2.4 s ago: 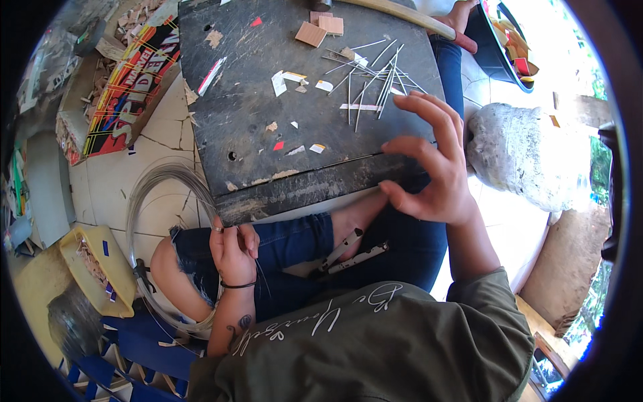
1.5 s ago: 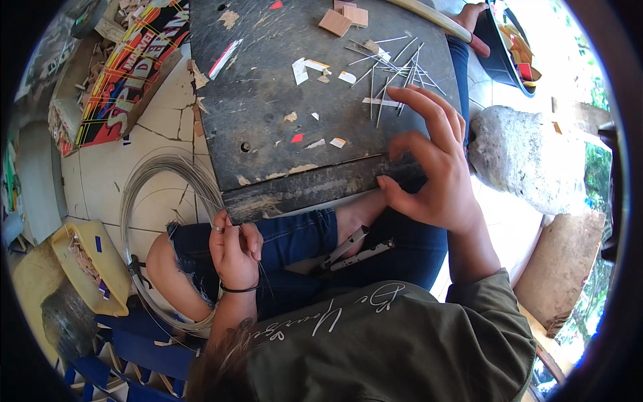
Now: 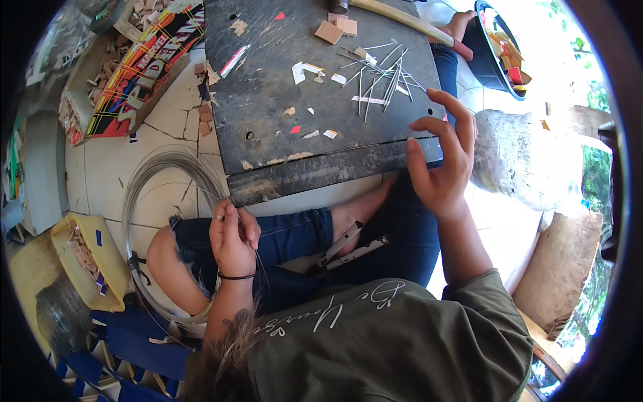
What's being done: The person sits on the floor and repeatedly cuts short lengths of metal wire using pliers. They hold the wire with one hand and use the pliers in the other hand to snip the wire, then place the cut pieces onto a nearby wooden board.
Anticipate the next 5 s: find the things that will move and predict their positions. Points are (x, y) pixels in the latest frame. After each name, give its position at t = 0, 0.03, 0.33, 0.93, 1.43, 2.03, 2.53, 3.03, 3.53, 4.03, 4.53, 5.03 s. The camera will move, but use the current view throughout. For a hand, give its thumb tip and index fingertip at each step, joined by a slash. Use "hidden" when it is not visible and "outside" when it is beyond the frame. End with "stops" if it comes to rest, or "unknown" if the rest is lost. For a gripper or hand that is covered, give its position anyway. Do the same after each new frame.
pliers with white handles: (342, 250) (342, 250) (342, 250) (342, 250) (342, 250) (330, 246) (419, 234) (407, 250) (393, 215) (398, 216) (401, 222) (393, 212)
coil of silver wire: (183, 161) (182, 162) (178, 169) (174, 181) (176, 180) (175, 184) (178, 189) (232, 307) (238, 298) (238, 292) stops
left hand: (227, 206)/(239, 198) (227, 206)/(240, 198) (228, 201)/(245, 199) (233, 192)/(250, 190) (236, 190)/(252, 188) (239, 187)/(254, 187) (226, 194)/(238, 187) (321, 263)/(330, 259) (351, 244)/(359, 240) (354, 233)/(358, 234) (354, 231)/(359, 228) (356, 226)/(360, 223)
right hand: (416, 142)/(421, 123) (419, 141)/(425, 121) (372, 133)/(415, 86) (347, 138)/(380, 82) (343, 179)/(361, 115) (342, 236)/(328, 229) (450, 255)/(445, 224) (411, 286)/(402, 263) (413, 267)/(395, 231) (418, 262)/(404, 243) (419, 263)/(408, 247) (410, 257)/(392, 226)

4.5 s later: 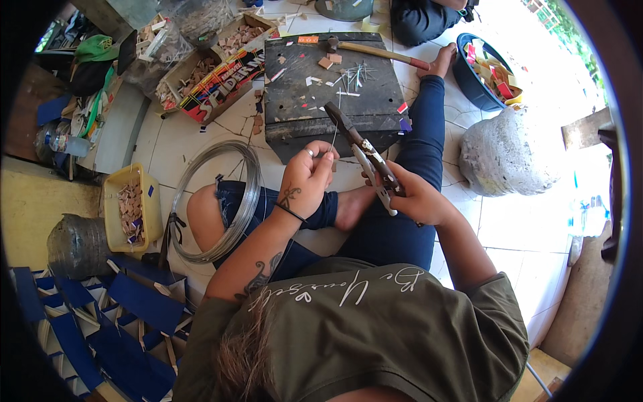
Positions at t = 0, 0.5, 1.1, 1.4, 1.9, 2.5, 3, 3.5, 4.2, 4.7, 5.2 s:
pliers with white handles: (364, 152) (364, 156) (366, 144) (364, 139) (364, 142) (358, 154) (354, 147) (357, 139) (368, 121) (358, 148) (355, 150)
left hand: (332, 154)/(337, 158) (334, 154)/(339, 157) (320, 185)/(329, 193) (320, 180)/(329, 189) (315, 171)/(324, 178) (320, 167)/(325, 172) (318, 162)/(324, 165) (321, 168)/(328, 173) (319, 156)/(328, 160) (326, 152)/(334, 155) (323, 151)/(330, 151)
right hand: (393, 202)/(378, 181) (388, 204)/(370, 177) (382, 185)/(371, 180) (374, 177)/(368, 170) (380, 182)/(366, 170) (384, 195)/(362, 173) (369, 186)/(363, 181) (360, 170)/(366, 171) (383, 160)/(367, 141) (381, 188)/(362, 170) (373, 189)/(365, 187)

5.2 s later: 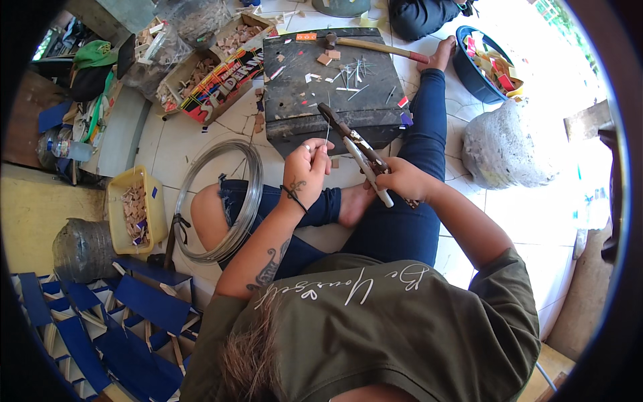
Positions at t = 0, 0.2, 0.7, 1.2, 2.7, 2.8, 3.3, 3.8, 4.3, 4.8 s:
pliers with white handles: (357, 146) (355, 143) (360, 131) (360, 121) (410, 207) stops
coil of silver wire: (254, 188) (255, 189) (255, 188) (255, 189) (256, 138) (255, 137) (262, 144) (256, 164) (253, 166) (250, 170)
left hand: (324, 148)/(331, 147) (324, 147)/(331, 147) (324, 166)/(331, 170) (324, 161)/(332, 165) (271, 159)/(280, 160) (270, 157)/(281, 158) (288, 169)/(299, 171) (271, 190)/(282, 189) (264, 192)/(277, 190) (271, 189)/(284, 188)
right hand: (376, 184)/(368, 183) (373, 184)/(366, 178) (374, 170)/(370, 164) (377, 161)/(373, 151) (374, 101)/(375, 100) (374, 101)/(374, 100) (419, 60)/(412, 64) (400, 114)/(400, 98) (355, 107)/(366, 77) (344, 106)/(352, 77)

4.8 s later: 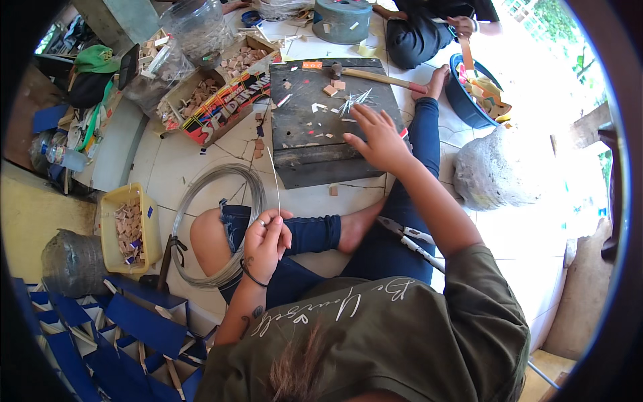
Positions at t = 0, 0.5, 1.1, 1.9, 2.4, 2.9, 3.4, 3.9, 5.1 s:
pliers with white handles: (408, 236) (411, 238) (377, 189) (355, 183) (355, 186) (357, 181) (360, 165) (359, 160) (355, 175)
coil of silver wire: (257, 197) (259, 210) stops
left hand: (278, 217)/(291, 216) (318, 197)/(329, 200) (320, 191)/(332, 193) (325, 189)/(332, 192) (328, 188)/(335, 191) (330, 185)/(338, 186) (319, 198)/(326, 205) (322, 191)/(329, 201) (327, 181)/(333, 187)
right hand: (348, 137)/(356, 109) (428, 267)/(430, 244) (392, 236)/(378, 212) (380, 227)/(360, 205) (368, 227)/(353, 206) (375, 229)/(356, 210) (377, 203)/(371, 199) (376, 195)/(371, 191) (379, 217)/(357, 204)

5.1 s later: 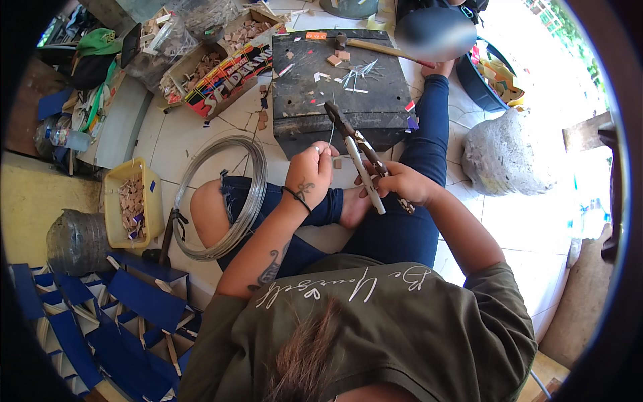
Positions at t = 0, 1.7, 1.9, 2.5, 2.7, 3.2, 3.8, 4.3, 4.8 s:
pliers with white handles: (358, 146) (358, 134) (359, 131) (352, 147) (349, 146) (356, 132) (355, 127) (333, 152) (332, 146)
left hand: (328, 151)/(334, 158) (322, 154)/(329, 163) (324, 151)/(332, 160) (315, 142)/(323, 151) (317, 141)/(324, 149) (309, 143)/(315, 152) (304, 140)/(311, 151) (302, 138)/(310, 149) (303, 129)/(309, 141)
right hand: (382, 191)/(359, 177) (372, 176)/(365, 168) (373, 173)/(366, 165) (379, 193)/(357, 162) (374, 190)/(354, 166) (368, 174)/(360, 166) (368, 173)/(354, 158) (355, 194)/(337, 175) (347, 189)/(335, 179)

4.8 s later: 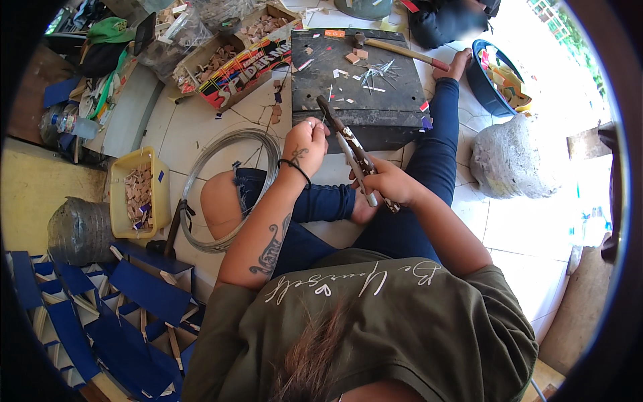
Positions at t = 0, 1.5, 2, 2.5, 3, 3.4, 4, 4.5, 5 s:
pliers with white handles: (348, 142) (400, 235) (400, 235) (400, 235) hidden hidden hidden hidden hidden
coil of silver wire: (272, 163) (243, 227) (259, 181) (268, 217) (291, 218) (304, 194) (305, 204) stops
left hand: (321, 123)/(326, 135) (294, 263)/(280, 261) (243, 275)/(233, 268) (180, 210)/(191, 206) (180, 220)/(190, 213) (194, 236)/(204, 228) (198, 236)/(208, 229) stops
right hand: (363, 184)/(350, 174) (317, 207)/(308, 214) (223, 263)/(229, 263) (277, 256)/(271, 252) (231, 262)/(238, 261) (220, 244)/(226, 243) (229, 258)/(235, 258) (250, 258)/(258, 261) (248, 260)/(254, 267)

